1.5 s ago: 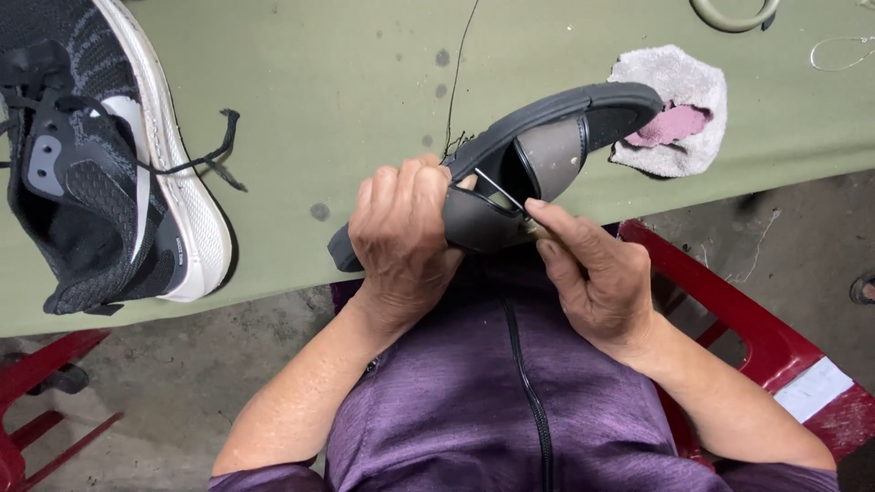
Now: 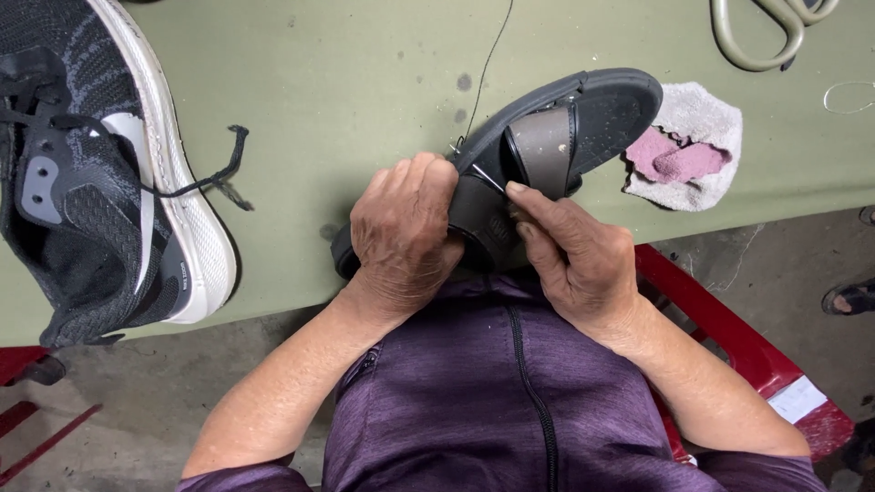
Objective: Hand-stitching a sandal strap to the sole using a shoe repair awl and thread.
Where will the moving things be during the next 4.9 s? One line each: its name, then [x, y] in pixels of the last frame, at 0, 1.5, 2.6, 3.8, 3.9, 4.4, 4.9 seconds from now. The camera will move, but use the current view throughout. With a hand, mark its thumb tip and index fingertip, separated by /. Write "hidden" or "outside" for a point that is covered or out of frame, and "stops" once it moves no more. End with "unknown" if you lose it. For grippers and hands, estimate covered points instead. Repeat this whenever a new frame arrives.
black sandal with grey straps: [499, 164] [502, 263] [501, 264] [509, 247] stops
awl with wooden handle: [520, 205] [554, 302] stops
black thread: [481, 82] [481, 82] [448, 206] [431, 159] [430, 162] [427, 167] [426, 170]
left hand: [424, 197]/[448, 195] [488, 257]/[453, 258] [481, 264]/[463, 267] [457, 257]/[469, 258] [464, 259]/[471, 256] [460, 255]/[475, 259] [461, 250]/[475, 254]
right hand: [518, 220]/[505, 187] [535, 205]/[485, 193] [416, 208]/[423, 214] [448, 159]/[470, 132] [483, 191]/[466, 189] [486, 212]/[477, 213] [459, 234]/[467, 236]

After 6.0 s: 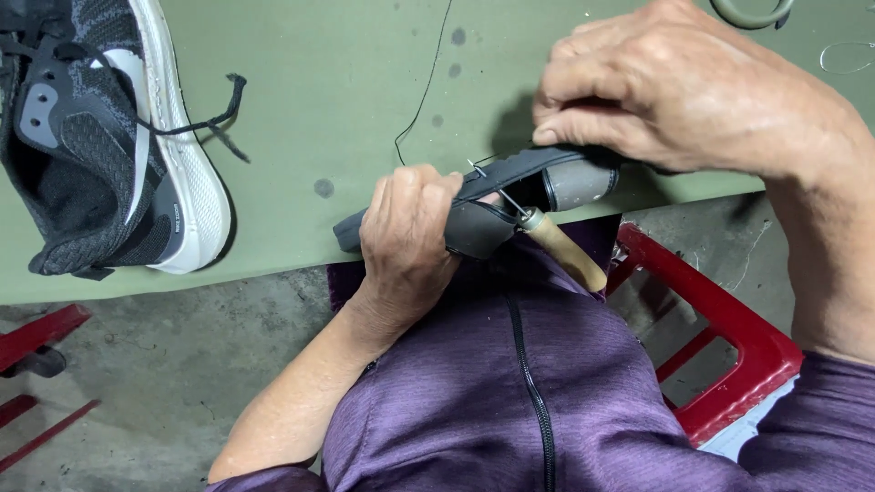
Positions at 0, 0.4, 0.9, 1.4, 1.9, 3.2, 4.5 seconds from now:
black thread: [414, 120] [422, 117] [478, 163] [422, 115] stops
left hand: [483, 194]/[456, 180] [492, 199]/[462, 180] [490, 200]/[460, 179] [490, 198]/[459, 176] [486, 192]/[465, 182] [475, 184]/[475, 178] [474, 177]/[471, 164]
right hand: [531, 139]/[568, 127] [591, 130]/[619, 120] [610, 90]/[648, 97] [547, 248]/[569, 228] [531, 236]/[544, 234] [529, 247]/[514, 244] [532, 250]/[513, 248]

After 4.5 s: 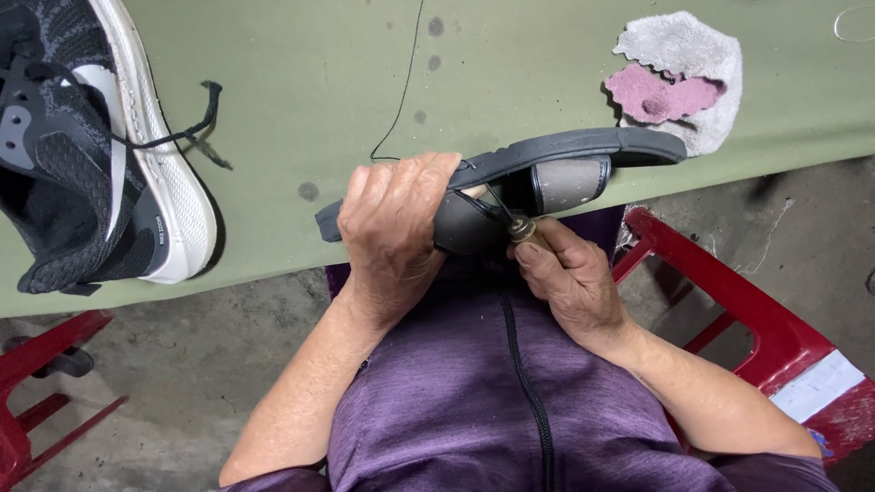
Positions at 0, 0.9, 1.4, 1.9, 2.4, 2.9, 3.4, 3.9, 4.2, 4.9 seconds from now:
black sandal with grey straps: [500, 178] [503, 174] [506, 174] [502, 169] [478, 96] [465, 84] [469, 84] [472, 83] [471, 85] [471, 68]
awl with wooden handle: [529, 238] [533, 243] [538, 246] [543, 236] [524, 152] [518, 153] [515, 148] [518, 148] [537, 159] [593, 148]
black thread: [398, 115] [406, 109] [407, 108] [404, 107] outside outside outside stops
left hand: [453, 178]/[453, 164] [447, 171]/[458, 147] [448, 174]/[456, 149] [458, 169]/[455, 147] [412, 97]/[439, 68] [419, 81]/[429, 52] [425, 84]/[432, 54] [430, 80]/[430, 52] [431, 86]/[431, 54] [359, 115]/[408, 19]
right hand: [524, 248]/[506, 245] [534, 244]/[523, 271] [536, 248]/[532, 271] [533, 243]/[549, 258] [526, 175]/[518, 128] [516, 166]/[496, 116] [515, 168]/[495, 118] [525, 168]/[502, 122] [543, 169]/[497, 125] [571, 160]/[585, 118]

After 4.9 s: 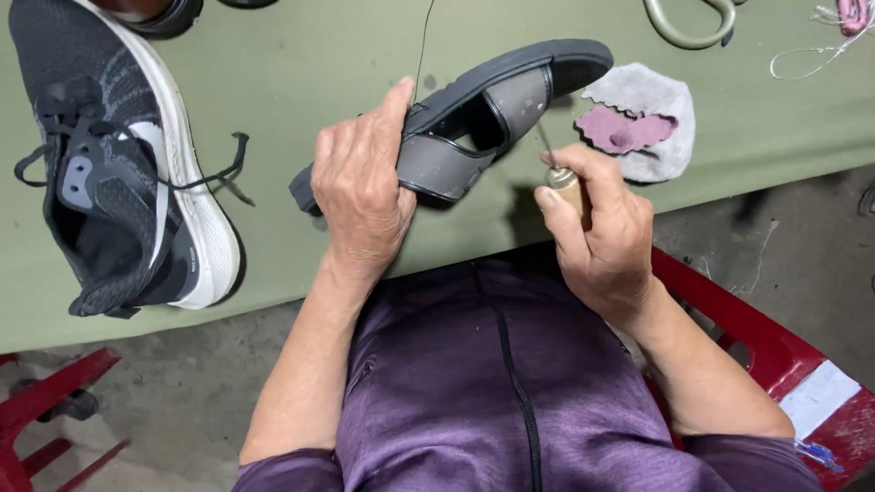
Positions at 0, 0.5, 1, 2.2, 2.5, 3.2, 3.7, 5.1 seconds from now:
black sandal with grey straps: [454, 123] [447, 134] [433, 144] [440, 135] [437, 131] [435, 129] stops
awl with wooden handle: [562, 183] [505, 154] [640, 94] [616, 74] stops
black thread: [421, 57] [410, 88] [396, 100] [400, 111] [399, 109] [397, 110] [397, 107] [402, 64]
left hand: [363, 163]/[402, 89] [399, 145]/[410, 145] [387, 141]/[408, 153] [424, 163]/[432, 174] [419, 150]/[425, 171] [416, 148]/[421, 172] [412, 149]/[421, 161] [395, 77]/[399, 90]
right hand: [543, 193]/[551, 159] [462, 142]/[469, 135] [595, 71]/[592, 68] [449, 137]/[451, 143] [450, 124]/[456, 143] [448, 129]/[449, 135] [456, 136]/[461, 155] [446, 123]/[450, 128]

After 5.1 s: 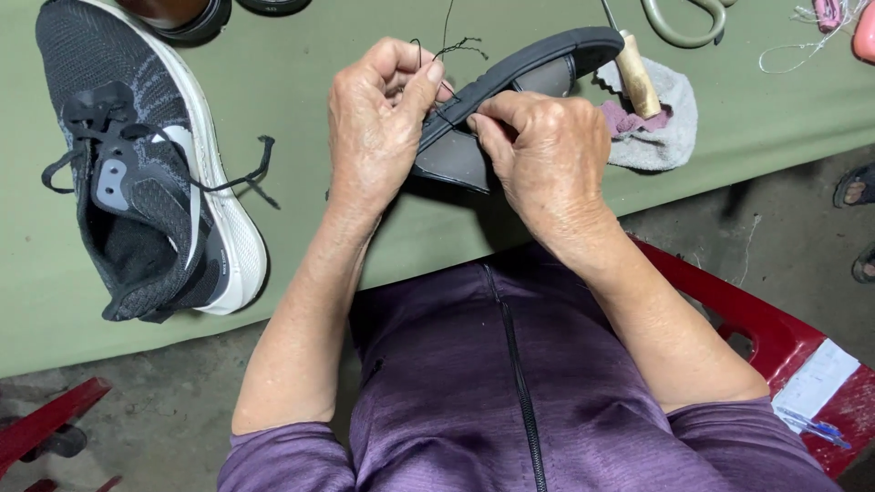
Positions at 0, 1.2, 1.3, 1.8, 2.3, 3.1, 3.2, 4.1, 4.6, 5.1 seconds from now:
black sandal with grey straps: [468, 112] [467, 105] [466, 104] [466, 105] [475, 103] [464, 102] [463, 99] [453, 97] [459, 109] [453, 101]
black thread: [443, 52] [439, 65] [437, 64] [440, 71] [444, 61] [436, 72] stops
left hand: [437, 64]/[439, 77] [445, 122]/[431, 20] [446, 122]/[433, 19] [442, 115]/[457, 45] [436, 119]/[459, 39] [442, 111]/[419, 32] [441, 112]/[416, 32] [430, 117]/[415, 26] stops
right hand: [476, 112]/[480, 116] [476, 112]/[484, 103] [470, 110]/[480, 112] [482, 116]/[488, 135] [631, 65]/[620, 64] [467, 108]/[482, 101] [459, 106]/[486, 104] [472, 93]/[474, 108] [477, 106]/[475, 99] [468, 87]/[467, 99]

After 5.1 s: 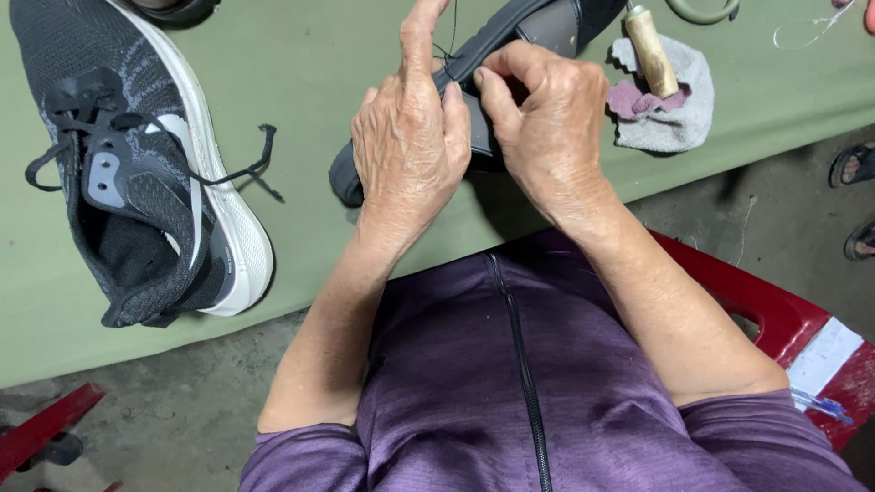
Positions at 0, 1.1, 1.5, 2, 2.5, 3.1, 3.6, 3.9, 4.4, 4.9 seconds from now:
black sandal with grey straps: [469, 85] [473, 83] [477, 75] [481, 93] [479, 116] [487, 99] [491, 90] [489, 82] [481, 89] [477, 83]
black thread: [447, 51] [450, 56] [456, 48] [448, 62] [429, 68] [460, 33] [456, 12] [465, 22] [453, 34] [456, 32]
left hand: [445, 99]/[431, 2] [441, 106]/[433, 6] [444, 78]/[438, 3] [396, 64]/[384, 18] [412, 106]/[383, 13] [449, 72]/[459, 53] [463, 66]/[466, 50] [460, 90]/[466, 58] [458, 83]/[453, 54] [454, 85]/[457, 55]
right hand: [485, 69]/[484, 81] [493, 75]/[495, 90] [495, 85]/[502, 94] [504, 85]/[496, 87] [457, 77]/[469, 64] [469, 28]/[471, 33] unknown

